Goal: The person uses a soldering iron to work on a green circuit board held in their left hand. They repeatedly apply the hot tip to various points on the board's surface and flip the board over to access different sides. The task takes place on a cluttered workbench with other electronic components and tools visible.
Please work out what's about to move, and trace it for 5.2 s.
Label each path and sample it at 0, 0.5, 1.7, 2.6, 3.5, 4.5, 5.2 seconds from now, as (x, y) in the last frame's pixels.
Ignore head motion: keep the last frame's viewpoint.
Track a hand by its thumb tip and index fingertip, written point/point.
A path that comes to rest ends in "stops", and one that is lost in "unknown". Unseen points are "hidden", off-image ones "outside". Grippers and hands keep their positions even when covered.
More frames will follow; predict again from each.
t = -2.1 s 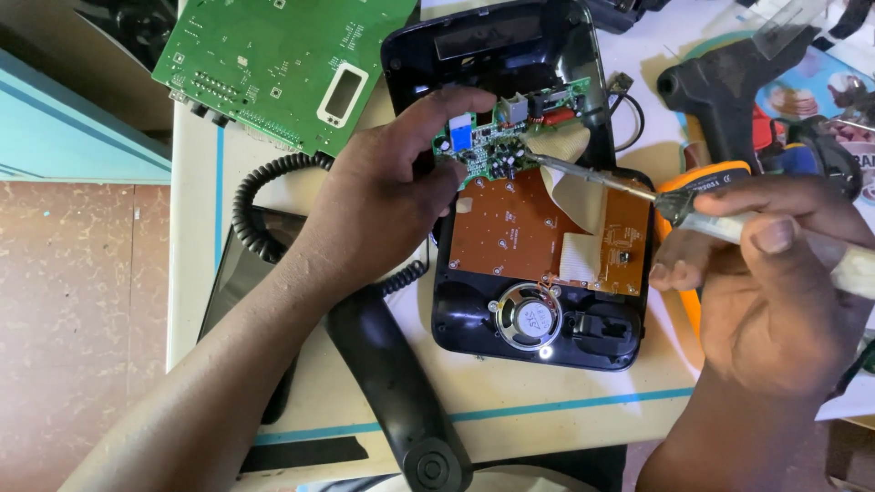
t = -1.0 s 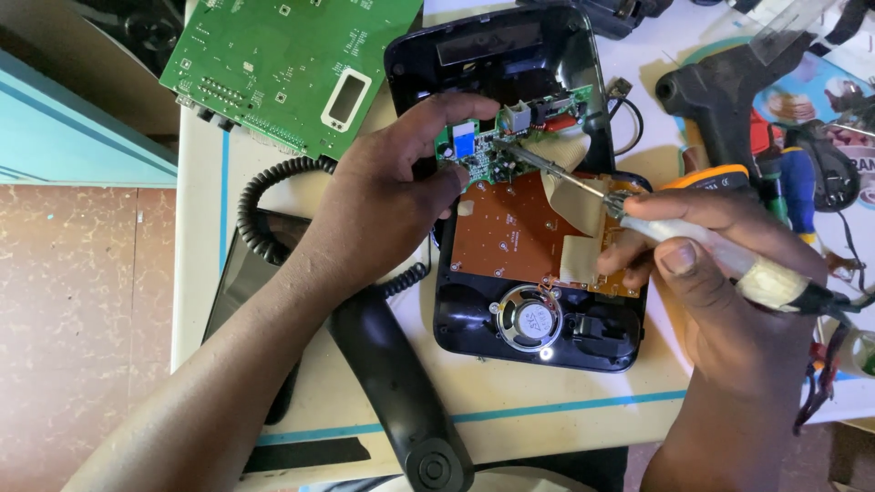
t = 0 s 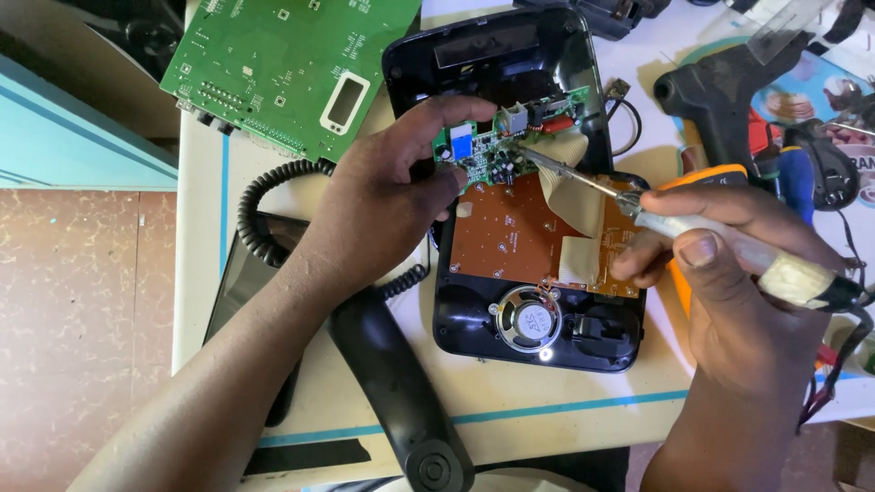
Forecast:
small green circuit board: (511, 135) (509, 136) (510, 136) (512, 137) (518, 139) (530, 207) (531, 210)
white-handled soldering iron: (682, 230) (679, 230) (667, 225) (671, 224) (777, 223) (758, 259) (756, 253)
left hand: (446, 178)/(491, 118) (448, 177)/(489, 117) (446, 179)/(489, 118) (451, 177)/(491, 119) (452, 177)/(488, 107) (493, 243)/(516, 186) (479, 249)/(514, 196)
right hand: (688, 235)/(653, 202) (683, 237)/(653, 204) (664, 232)/(637, 192) (666, 234)/(639, 192) (806, 225)/(759, 191) (819, 210)/(743, 249) (809, 203)/(737, 244)

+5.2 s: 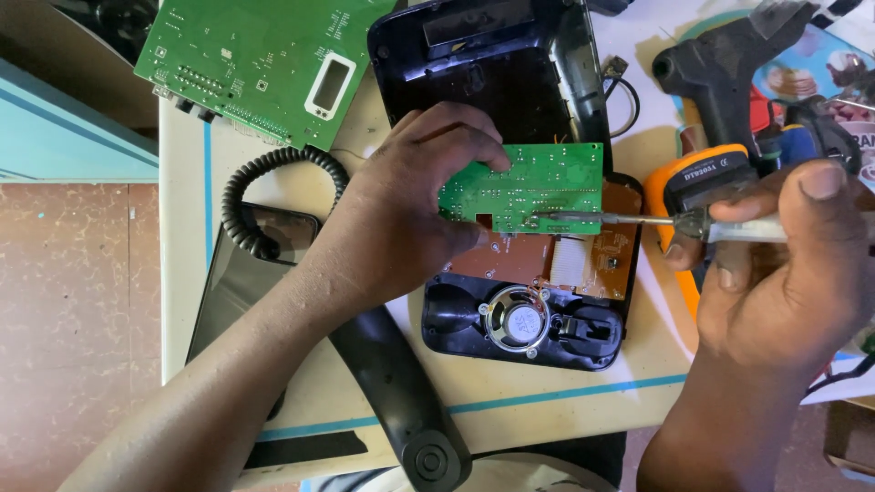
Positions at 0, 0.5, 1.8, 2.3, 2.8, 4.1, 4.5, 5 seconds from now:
white-handled soldering iron: (752, 228) (748, 244) (743, 243) (744, 243) (752, 240) (738, 245) stops
right hand: (808, 173)/(733, 219) (788, 206)/(731, 224) (774, 206)/(733, 209) (777, 208)/(733, 210) (787, 204)/(741, 208) (775, 210)/(729, 211) stops

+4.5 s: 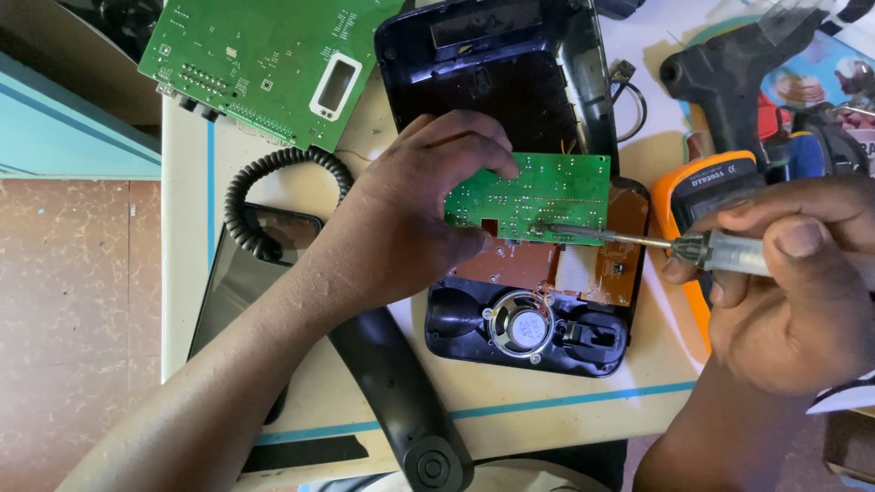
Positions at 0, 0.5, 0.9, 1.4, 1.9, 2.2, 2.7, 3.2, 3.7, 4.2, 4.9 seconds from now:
white-handled soldering iron: (751, 256) (748, 258) (744, 254) (750, 253) (751, 250) (752, 241) (758, 243) (752, 239) (749, 238) (756, 239) (749, 243)
right hand: (791, 221)/(740, 222) (784, 221)/(734, 221) (776, 222)/(728, 217) (786, 215)/(733, 217) (790, 204)/(733, 222) (762, 220)/(728, 233) (743, 212)/(722, 212) (741, 200)/(713, 216) (727, 209)/(714, 221) (752, 208)/(725, 220) (741, 210)/(719, 223)

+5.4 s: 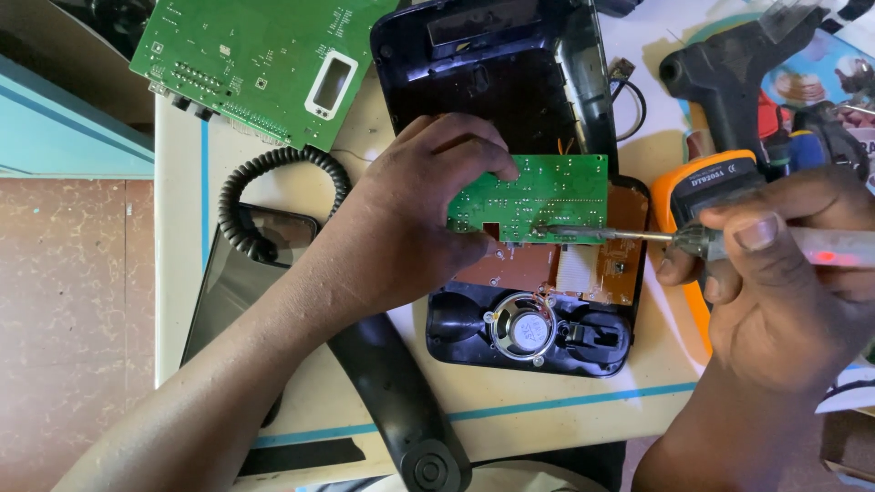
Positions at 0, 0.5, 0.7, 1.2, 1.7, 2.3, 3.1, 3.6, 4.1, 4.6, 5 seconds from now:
right hand: (747, 213)/(719, 224) (750, 212)/(722, 219) (747, 211)/(716, 223) (741, 214)/(715, 221) (740, 214)/(715, 224) (735, 225)/(709, 224) (762, 213)/(727, 221) (759, 223)/(727, 218) (754, 230)/(727, 218) (754, 223)/(724, 214) (754, 219)/(725, 217)

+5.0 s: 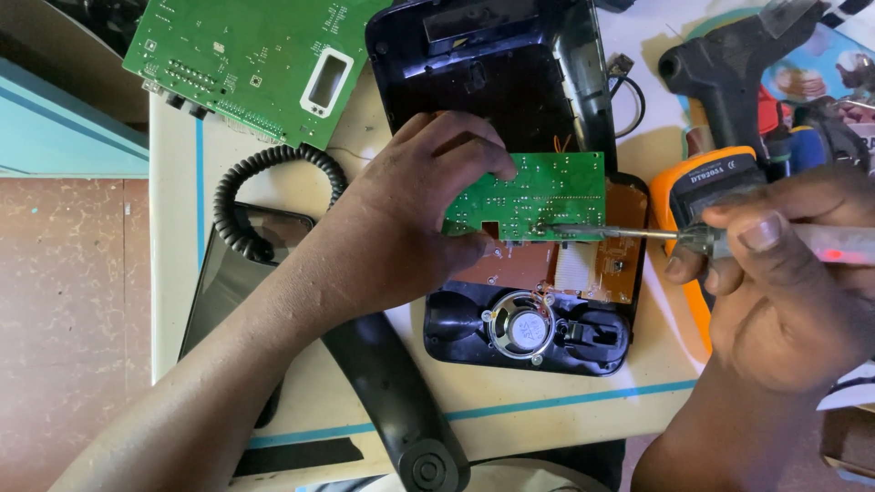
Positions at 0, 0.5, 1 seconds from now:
right hand: (754, 217)/(725, 214) (741, 238)/(733, 219) (714, 242)/(739, 230)

